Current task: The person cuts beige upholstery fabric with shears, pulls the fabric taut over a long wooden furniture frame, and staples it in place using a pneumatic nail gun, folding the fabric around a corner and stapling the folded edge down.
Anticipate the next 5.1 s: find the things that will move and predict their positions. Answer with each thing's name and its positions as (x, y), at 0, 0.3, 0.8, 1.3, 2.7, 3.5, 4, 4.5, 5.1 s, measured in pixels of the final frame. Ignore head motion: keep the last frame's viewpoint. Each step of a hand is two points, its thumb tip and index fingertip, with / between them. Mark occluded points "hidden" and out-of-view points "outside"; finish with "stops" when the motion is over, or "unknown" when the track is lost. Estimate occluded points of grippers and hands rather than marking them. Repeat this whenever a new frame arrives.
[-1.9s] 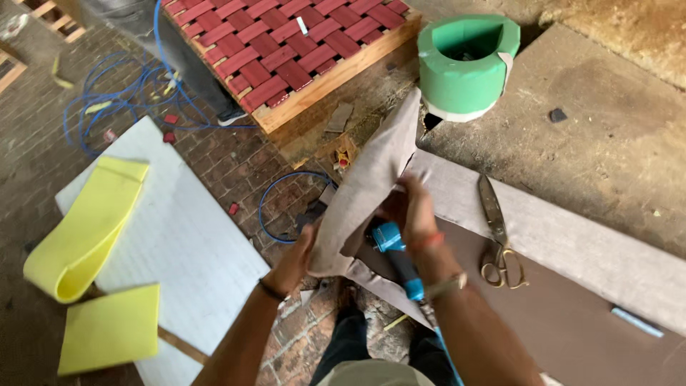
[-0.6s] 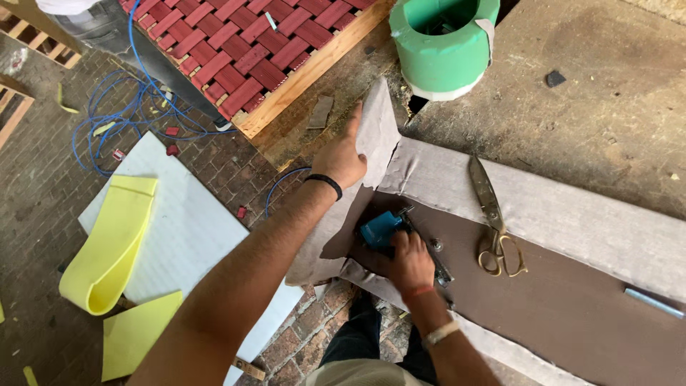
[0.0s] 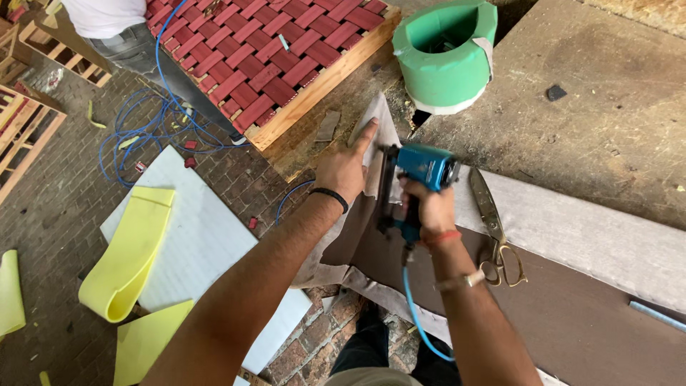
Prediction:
blue pneumatic staple gun: (416, 182) (407, 174) (399, 194) (403, 215) (404, 235) (394, 215) (390, 220) (379, 243) (368, 271)
left hand: (364, 169)/(372, 120) (362, 171)/(371, 121) (356, 172)/(371, 119) (362, 202)/(341, 139) (354, 205)/(344, 159) (344, 209)/(332, 161) (343, 210)/(329, 160) (340, 225)/(324, 165) (325, 270)/(312, 201)
right hand: (405, 186)/(404, 177) (397, 175)/(394, 174) (392, 198)/(386, 195) (387, 213)/(394, 217) (374, 194)/(359, 205) (384, 227)/(411, 207) (379, 224)/(379, 220) (369, 247)/(371, 239) (356, 282)/(362, 270)

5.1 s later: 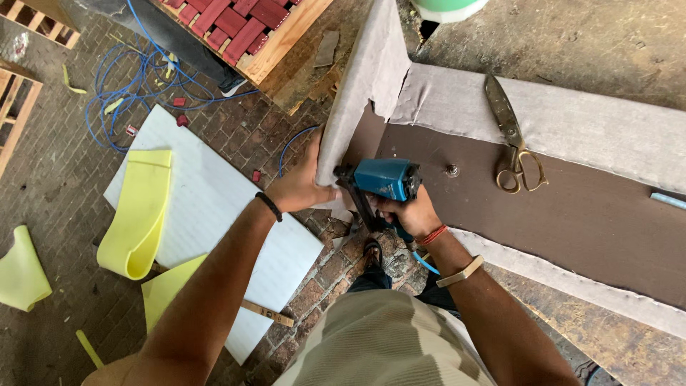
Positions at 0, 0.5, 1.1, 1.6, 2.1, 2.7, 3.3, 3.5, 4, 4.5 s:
blue pneumatic staple gun: (383, 190) (377, 201) (396, 188) (406, 128) (405, 162) (391, 203) (460, 185) (481, 184) stops
left hand: (339, 195)/(319, 125) (333, 211)/(315, 138) (333, 215)/(316, 145) (344, 163)/(326, 108) (332, 141)/(326, 114) (343, 162)/(321, 128) (355, 145)/(331, 97) (365, 100)/(360, 46) (372, 63)/(384, 22) (388, 90)/(379, 40)
right hand: (371, 204)/(375, 192) (374, 217)/(376, 198) (390, 200)/(386, 188) (396, 135)/(393, 133) (398, 173)/(396, 161) (386, 218)/(387, 203) (448, 202)/(461, 192) (468, 198)/(494, 194) (468, 200)/(488, 200) (471, 196)/(487, 187)

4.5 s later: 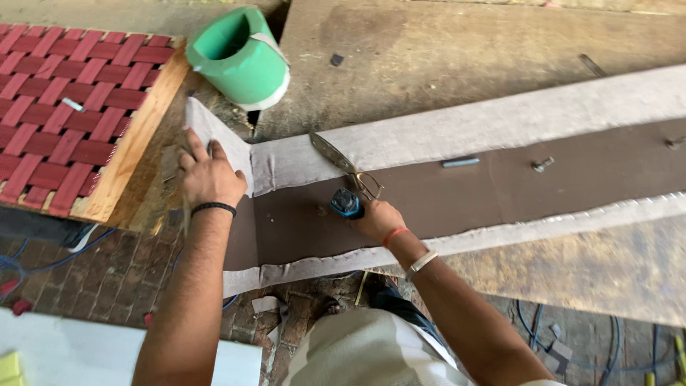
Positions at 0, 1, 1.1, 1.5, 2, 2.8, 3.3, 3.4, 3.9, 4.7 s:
blue pneumatic staple gun: (348, 206) (501, 297) (510, 289) (527, 261) (524, 209) (513, 203) outside outside outside outside
large brass-handled shears: (349, 168) (348, 166) (349, 168) (347, 169) (346, 157) (505, 172) (622, 229) (647, 252) outside outside
left hand: (239, 173)/(212, 139) (367, 203)/(359, 184) (367, 201)/(361, 185) (373, 189)/(355, 178) (365, 164)/(350, 167) (462, 196)/(471, 195) (555, 245)/(556, 240) (583, 263)/(582, 254) (642, 291)/(656, 265) (454, 175)/(453, 151)
right hand: (349, 223)/(358, 210) (481, 294)/(494, 274) (491, 292)/(499, 267) (509, 276)/(513, 248) (506, 235)/(512, 211) (483, 237)/(494, 207) (630, 302)/(650, 279) (678, 311)/outside outside outside

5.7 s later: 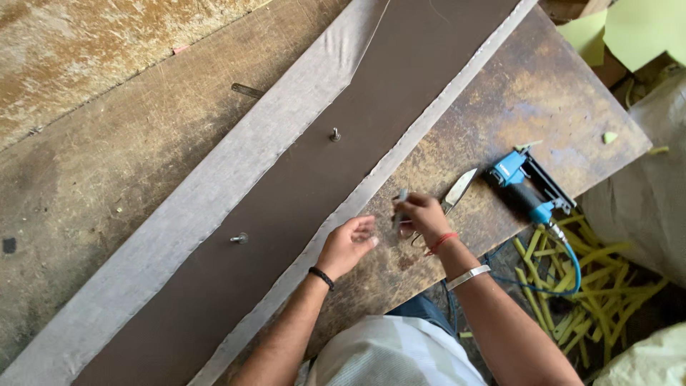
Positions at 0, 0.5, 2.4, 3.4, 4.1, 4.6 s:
light blue strip of staples: (400, 210) (478, 159) stops
long furniture frame with beige fabric: (257, 198) (257, 198) (321, 130) (364, 94) (425, 33) (425, 56)
left hand: (374, 241)/(371, 220) (261, 214)/(255, 205) (82, 275)/(74, 299) (348, 91)/(309, 72) outside outside
right hand: (396, 201)/(395, 203) (389, 144)/(393, 138) (272, 234)/(274, 219) outside outside (469, 13)/(453, 11)

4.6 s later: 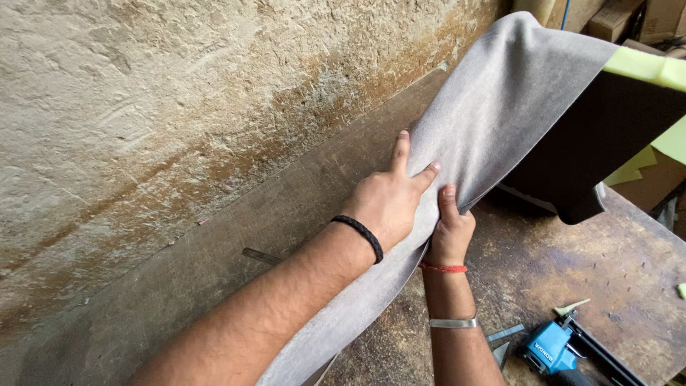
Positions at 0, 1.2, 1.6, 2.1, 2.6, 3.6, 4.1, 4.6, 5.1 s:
blue pneumatic staple gun: (573, 352) (565, 354) (492, 302) (425, 254) (422, 265) (440, 330) stops
long furniture frame with beige fabric: (413, 231) (354, 281) (358, 265) (350, 276) (342, 281) (326, 320) (371, 305) (364, 302) (333, 309)
left hand: (404, 193)/(437, 159) (399, 179)/(411, 161) (386, 185)/(405, 166) (382, 187)/(401, 169) (380, 190)/(404, 167) (263, 354)/(301, 299) (443, 207)/(424, 148) (292, 357)/(312, 301) (315, 287)/(335, 250)
right hand: (452, 186)/(437, 180) (527, 359)/(566, 325) (474, 310)/(477, 300) (407, 246)/(407, 259) (406, 257)/(407, 270) (404, 232)/(396, 235) (405, 245)/(396, 246) (409, 248)/(405, 246) (405, 237)/(396, 238)

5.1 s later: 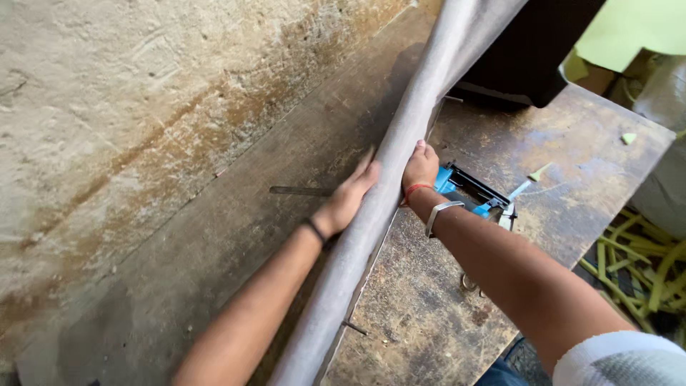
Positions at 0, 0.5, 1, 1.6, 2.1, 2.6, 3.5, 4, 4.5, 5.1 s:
blue pneumatic staple gun: (465, 191) (465, 191) (465, 191) (457, 189) (468, 148) (447, 182) (424, 236) (414, 267) (407, 279) (401, 291)
long furniture frame with beige fabric: (375, 204) (370, 201) (364, 219) (372, 225) (370, 226) (360, 233) (355, 256) (346, 276) (338, 281) (334, 292)
left hand: (373, 165)/(372, 149) (387, 119)/(382, 106) (401, 148)/(402, 118) (379, 141)/(398, 113) (378, 143)/(396, 115) (376, 146)/(393, 115) (367, 197)/(380, 158) (363, 194)/(384, 156) stops
right hand: (422, 135)/(412, 143) (408, 150)/(397, 158) (396, 143)/(387, 158) (430, 202)/(452, 179) (432, 157)/(428, 156) (415, 189)/(412, 189) (394, 244)/(390, 241) (384, 275)/(381, 270) (384, 286)/(380, 281) (379, 299)/(374, 293)

